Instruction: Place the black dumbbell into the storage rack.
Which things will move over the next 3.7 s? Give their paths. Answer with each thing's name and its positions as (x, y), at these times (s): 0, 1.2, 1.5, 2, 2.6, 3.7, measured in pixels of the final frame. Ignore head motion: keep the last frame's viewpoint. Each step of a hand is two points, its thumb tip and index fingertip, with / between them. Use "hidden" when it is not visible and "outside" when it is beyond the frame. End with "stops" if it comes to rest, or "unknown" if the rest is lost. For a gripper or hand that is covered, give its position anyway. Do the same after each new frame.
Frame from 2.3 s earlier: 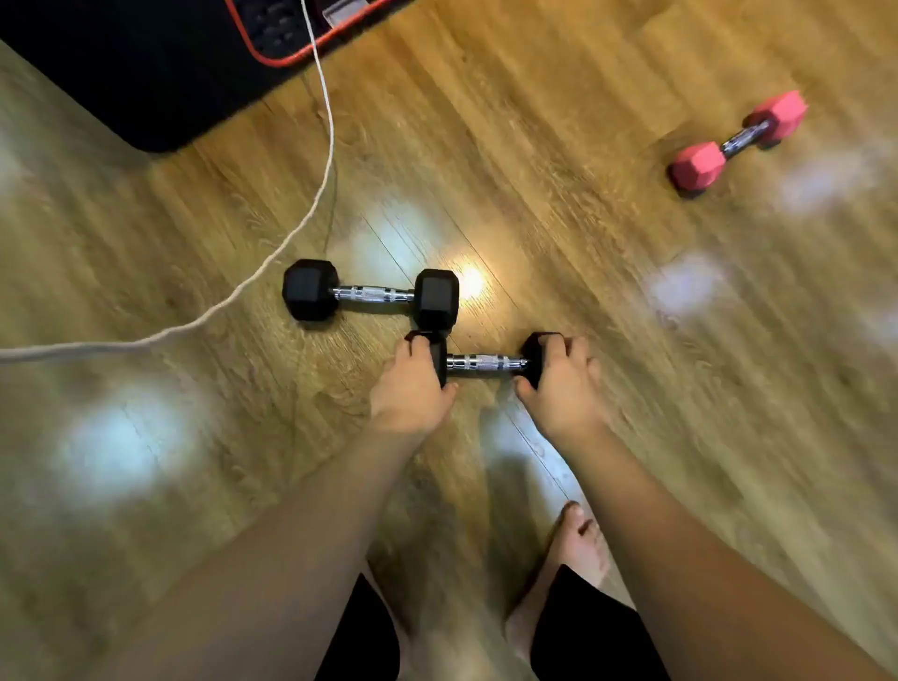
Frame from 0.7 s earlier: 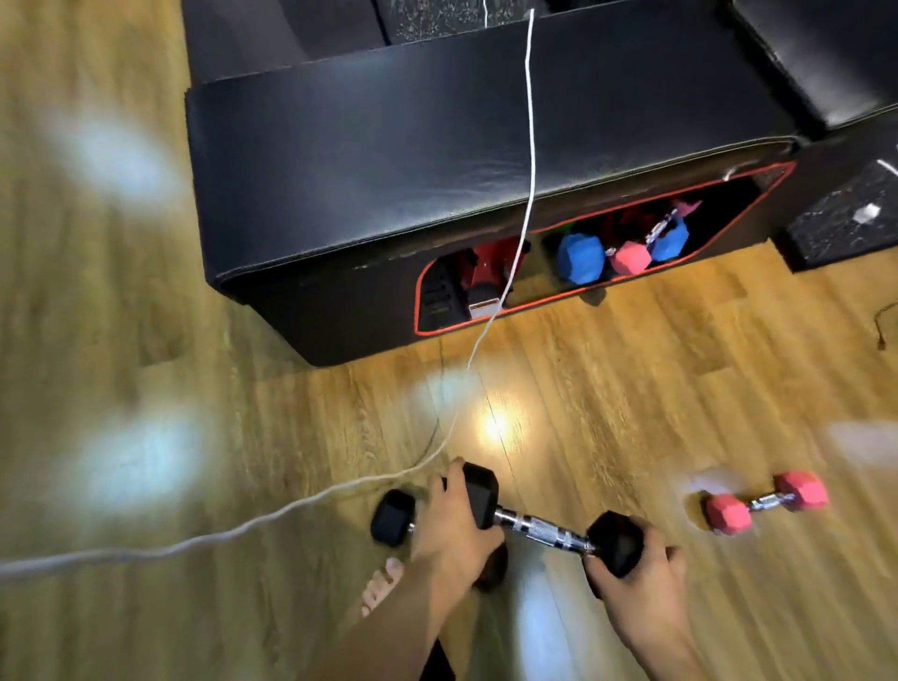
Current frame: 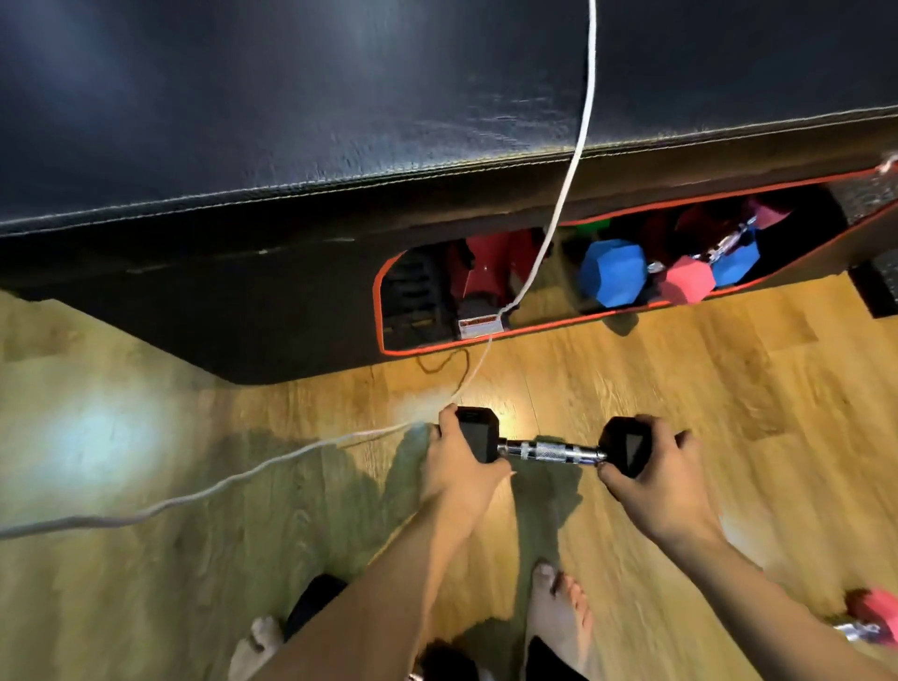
smaller black hex dumbbell: (551, 451) (574, 350) (553, 347) (499, 316) (486, 293) hidden
left hand: (506, 461)/(455, 405) (536, 355)/(476, 286) (516, 357)/(452, 296) (464, 325)/(389, 281) (454, 301)/(382, 263) (450, 387)/(439, 377)
right hand: (599, 467)/(630, 425) (616, 360)/(650, 330) (592, 350)/(622, 314) (538, 316)/(567, 282) (519, 289)/(554, 258) (448, 456)/(457, 415)

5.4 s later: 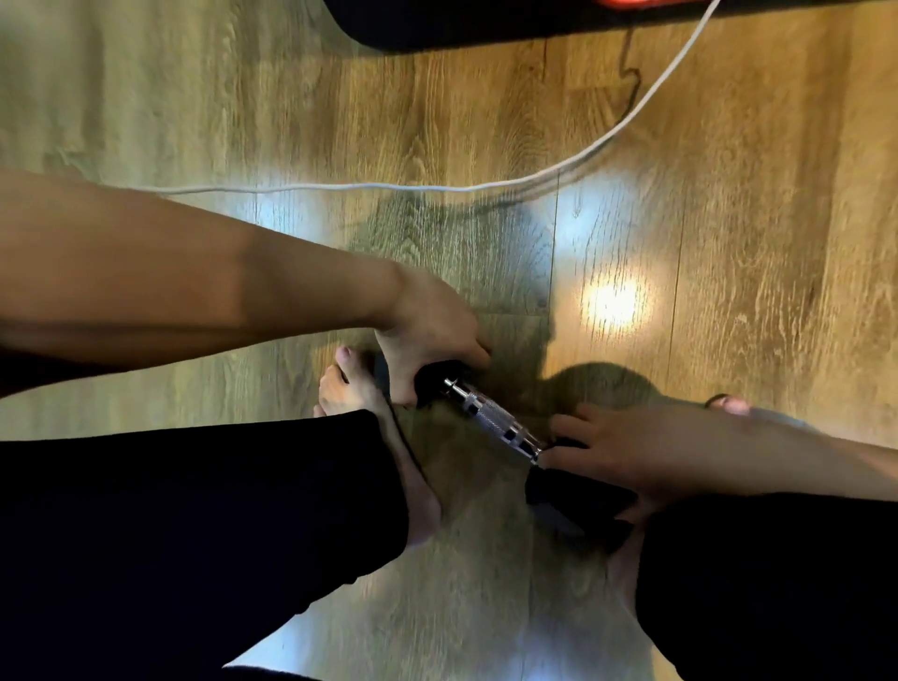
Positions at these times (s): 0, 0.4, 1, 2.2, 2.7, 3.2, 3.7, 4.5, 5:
larger black hex dumbbell: (495, 418) (603, 305) (799, 140) (801, 142) outside outside hidden outside outside
right hand: (621, 510)/(536, 457) (767, 383)/(673, 353) outside/(859, 152) (867, 174)/outside unknown

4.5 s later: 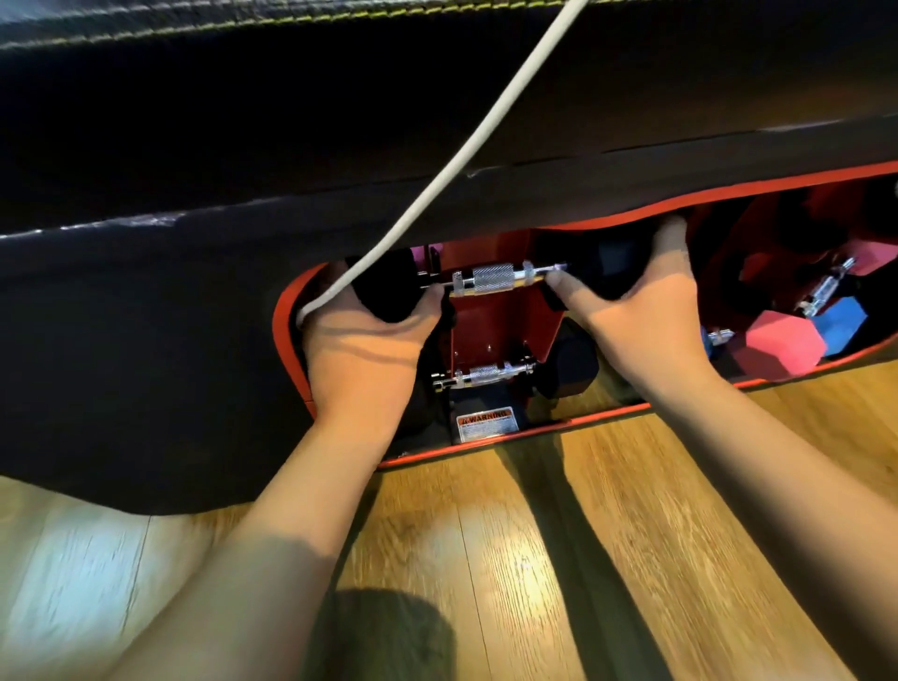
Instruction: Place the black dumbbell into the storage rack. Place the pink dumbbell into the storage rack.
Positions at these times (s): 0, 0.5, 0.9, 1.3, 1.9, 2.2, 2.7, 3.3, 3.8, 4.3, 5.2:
right hand: (553, 267)/(620, 240) (543, 279)/(620, 250) (543, 284)/(638, 238) (554, 296)/(591, 287) (543, 289)/(644, 229) (552, 331)/(677, 271) (520, 397)/(586, 315) (525, 395)/(576, 322) (560, 461)/(603, 411) unknown

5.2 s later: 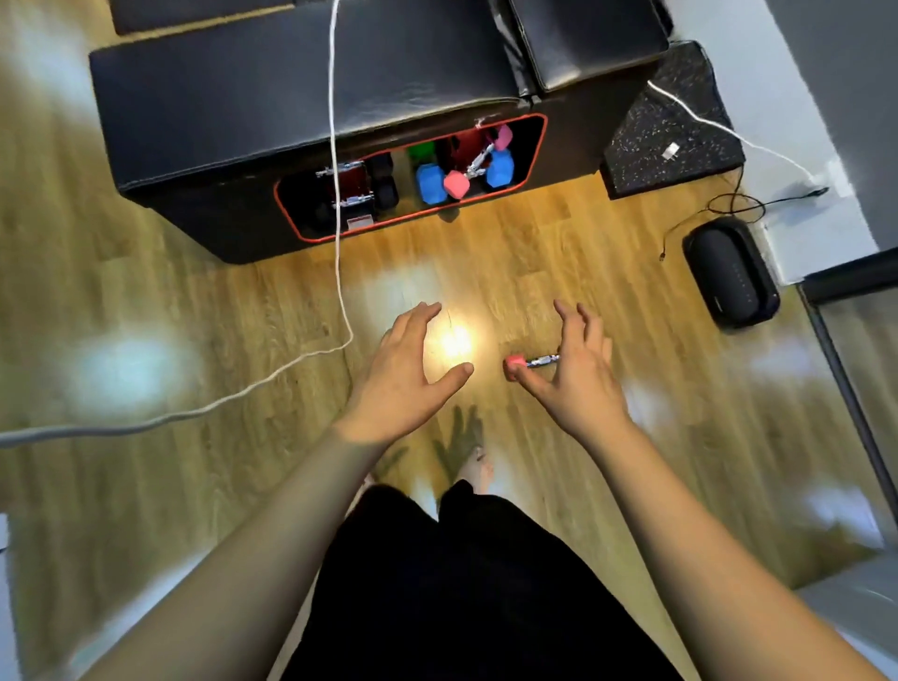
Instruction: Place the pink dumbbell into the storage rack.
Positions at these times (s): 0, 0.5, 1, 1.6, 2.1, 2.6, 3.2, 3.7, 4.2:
coral-pink hex dumbbell: (542, 361) (542, 361) (542, 361) (542, 361) (539, 363) (540, 352) (514, 239) (489, 182) (483, 151)
left hand: (470, 362)/(439, 304) (560, 306)/(533, 274) (568, 322)/(547, 301) (538, 360)/(527, 347) (535, 369)/(512, 354) (531, 357)/(512, 343) (498, 240)/(477, 218) (470, 182)/(443, 159) (467, 153)/(449, 159)
right hand: (510, 363)/(559, 303) (578, 313)/(617, 274) (603, 329)/(622, 288) (578, 359)/(587, 336) (566, 362)/(570, 349) (565, 347)/(572, 332) (547, 228)/(558, 201) (515, 170)/(527, 143) (508, 146)/(525, 121)

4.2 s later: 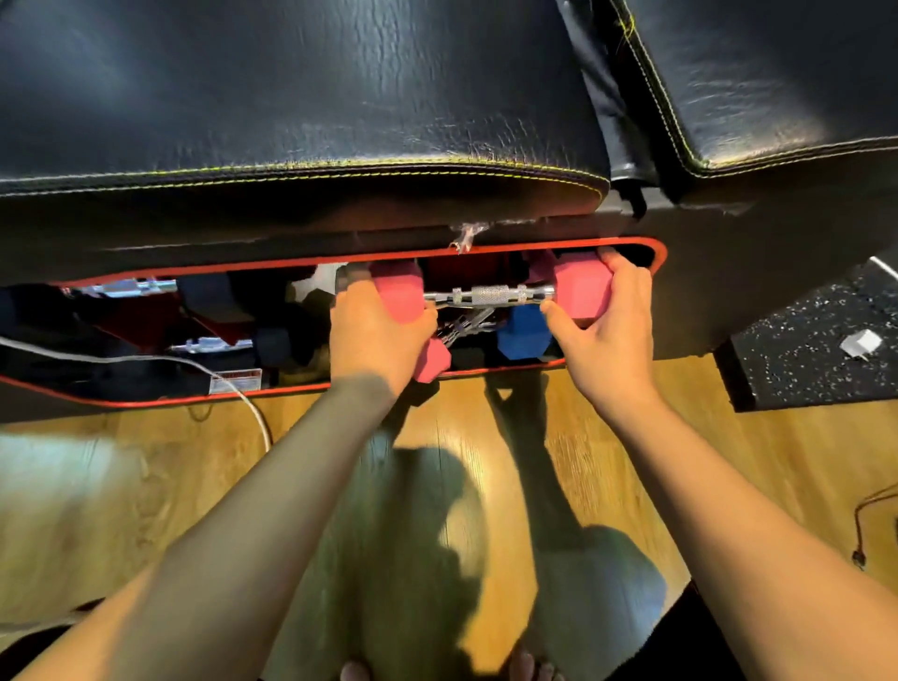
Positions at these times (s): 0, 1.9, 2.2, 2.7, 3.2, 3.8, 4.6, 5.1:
coral-pink hex dumbbell: (488, 295) (475, 251) (478, 253) hidden hidden hidden hidden hidden
left hand: (438, 302)/(396, 305) (444, 274)/(406, 312) (445, 286)/(400, 315) unknown
right hand: (548, 302)/(599, 250) (510, 265)/(549, 302) (503, 281)/(553, 296) unknown

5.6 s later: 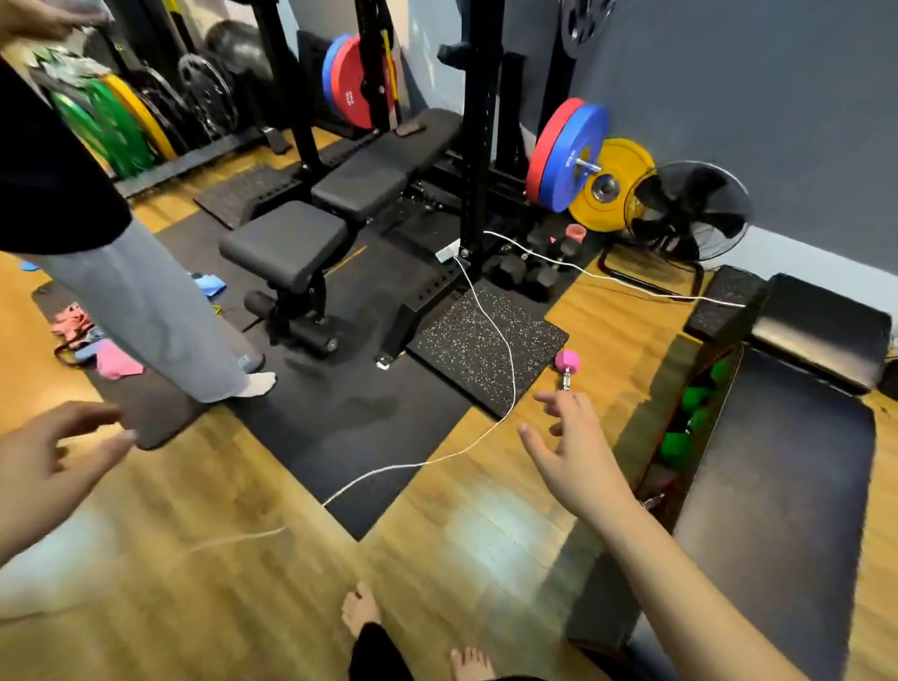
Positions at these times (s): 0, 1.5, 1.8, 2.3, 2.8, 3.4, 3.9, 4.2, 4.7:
left hand: (135, 431)/(126, 415) (589, 186)/(593, 185) (579, 168)/(585, 164) (622, 172)/(626, 173) (624, 256)/(625, 258) (576, 351)/(583, 349) (565, 366)/(581, 363) stops
right hand: (521, 427)/(532, 400) (642, 235)/(656, 229) (661, 226)/(676, 221) (660, 216)/(675, 219) (633, 297)/(645, 305) (571, 379)/(585, 395) (564, 386)/(581, 404) stops

